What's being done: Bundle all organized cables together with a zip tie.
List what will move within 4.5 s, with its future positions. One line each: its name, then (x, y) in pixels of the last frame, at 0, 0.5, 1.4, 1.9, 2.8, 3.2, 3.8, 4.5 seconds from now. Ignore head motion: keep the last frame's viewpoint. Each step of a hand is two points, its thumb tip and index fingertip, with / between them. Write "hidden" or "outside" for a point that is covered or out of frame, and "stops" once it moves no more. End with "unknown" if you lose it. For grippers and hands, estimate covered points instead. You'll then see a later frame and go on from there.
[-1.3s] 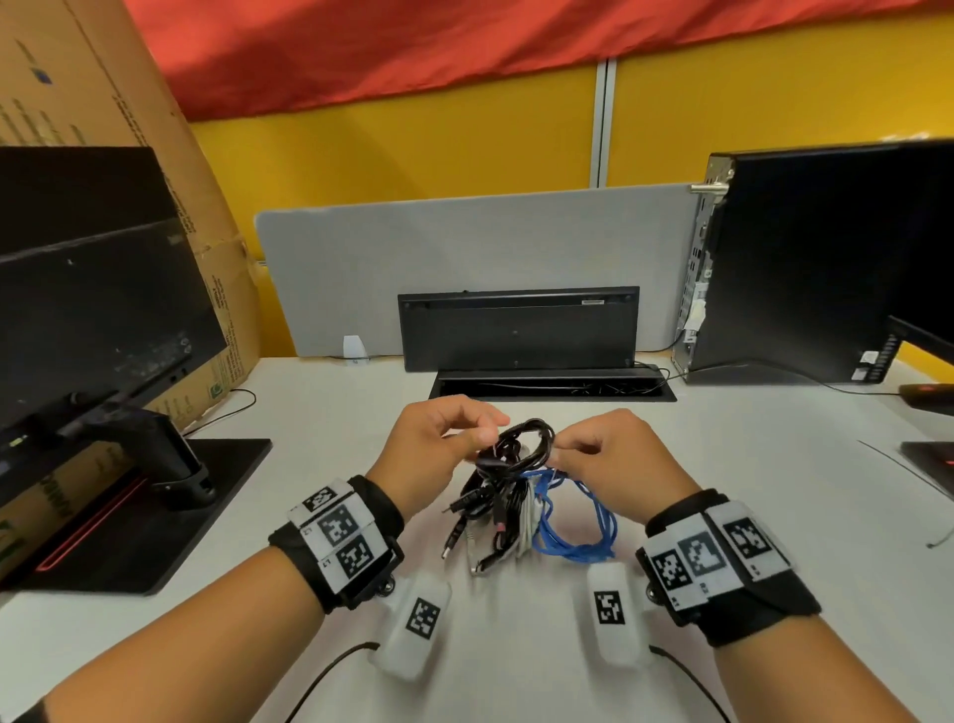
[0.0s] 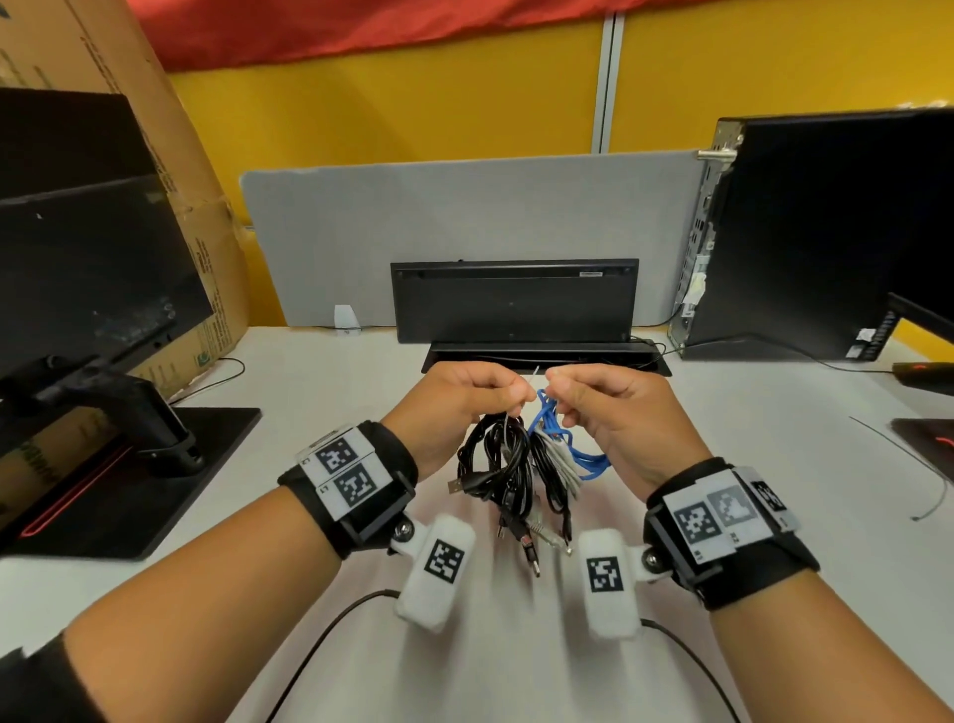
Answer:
bundle of black, white and blue cables: (526, 465) (523, 464) (529, 471) (546, 481) (553, 431) (558, 411) (568, 426) (567, 439)
white zip tie: (537, 382) (537, 394) (538, 403) (551, 402) (559, 360) (573, 335) (558, 358) (564, 363)
left hand: (524, 390)/(524, 407) (525, 390)/(531, 402) (532, 400)/(536, 404) (546, 400)/(550, 391) (551, 363)/(554, 369) (561, 362)/(562, 367) (545, 381)/(546, 390) (548, 390)/(551, 398)
right hand: (560, 381)/(548, 374) (550, 387)/(543, 381) (543, 401)/(542, 394) (547, 412)/(552, 404) (569, 344)/(576, 351) (588, 304)/(597, 307) (569, 334)/(576, 344) (607, 407)/(597, 401)

